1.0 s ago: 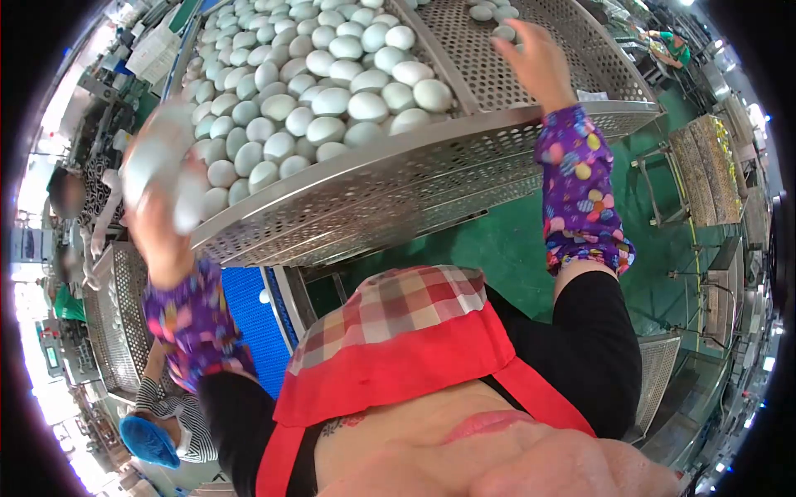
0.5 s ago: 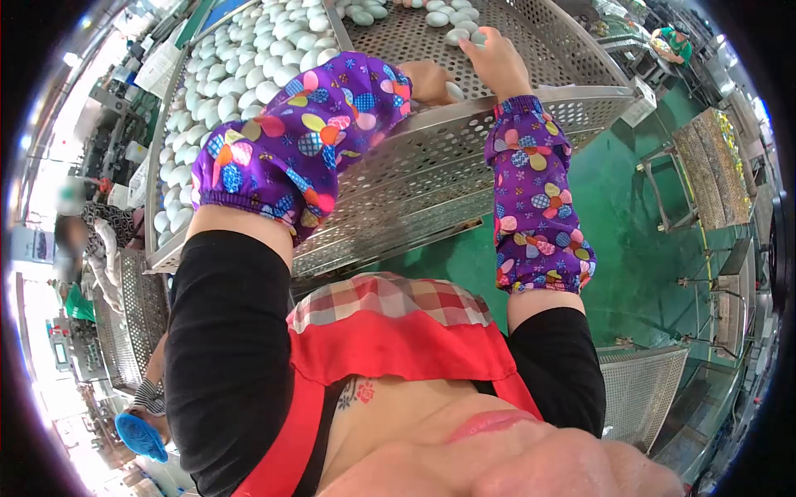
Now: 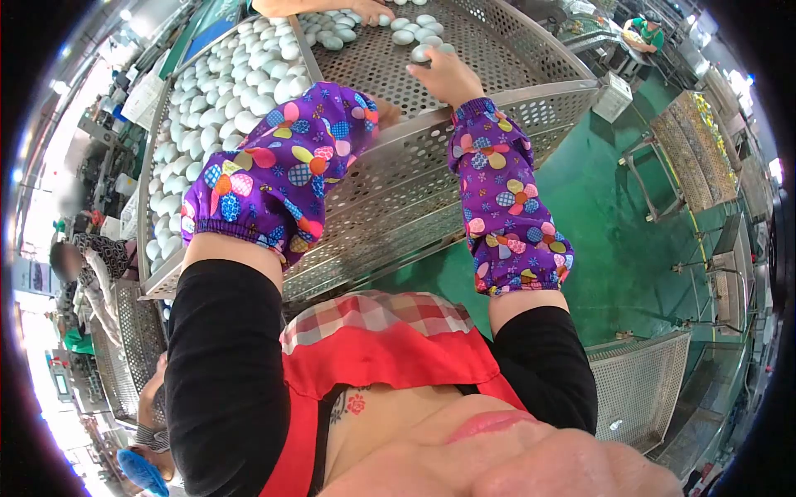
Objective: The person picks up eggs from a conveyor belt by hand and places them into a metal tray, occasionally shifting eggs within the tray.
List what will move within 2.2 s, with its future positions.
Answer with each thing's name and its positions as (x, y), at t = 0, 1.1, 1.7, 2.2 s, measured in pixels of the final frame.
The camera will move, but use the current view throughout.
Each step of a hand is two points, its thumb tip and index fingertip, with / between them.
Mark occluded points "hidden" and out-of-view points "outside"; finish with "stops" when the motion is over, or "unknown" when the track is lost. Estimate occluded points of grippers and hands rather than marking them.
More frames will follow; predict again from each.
pale blue egg: (444, 51) (438, 88) (438, 88) hidden
left hand: (387, 128)/(393, 122) (377, 142)/(380, 128) (371, 156)/(373, 138) (213, 189)/(210, 142)
right hand: (408, 68)/(427, 55) (410, 143)/(407, 140) (393, 144)/(398, 139) (385, 130)/(379, 120)

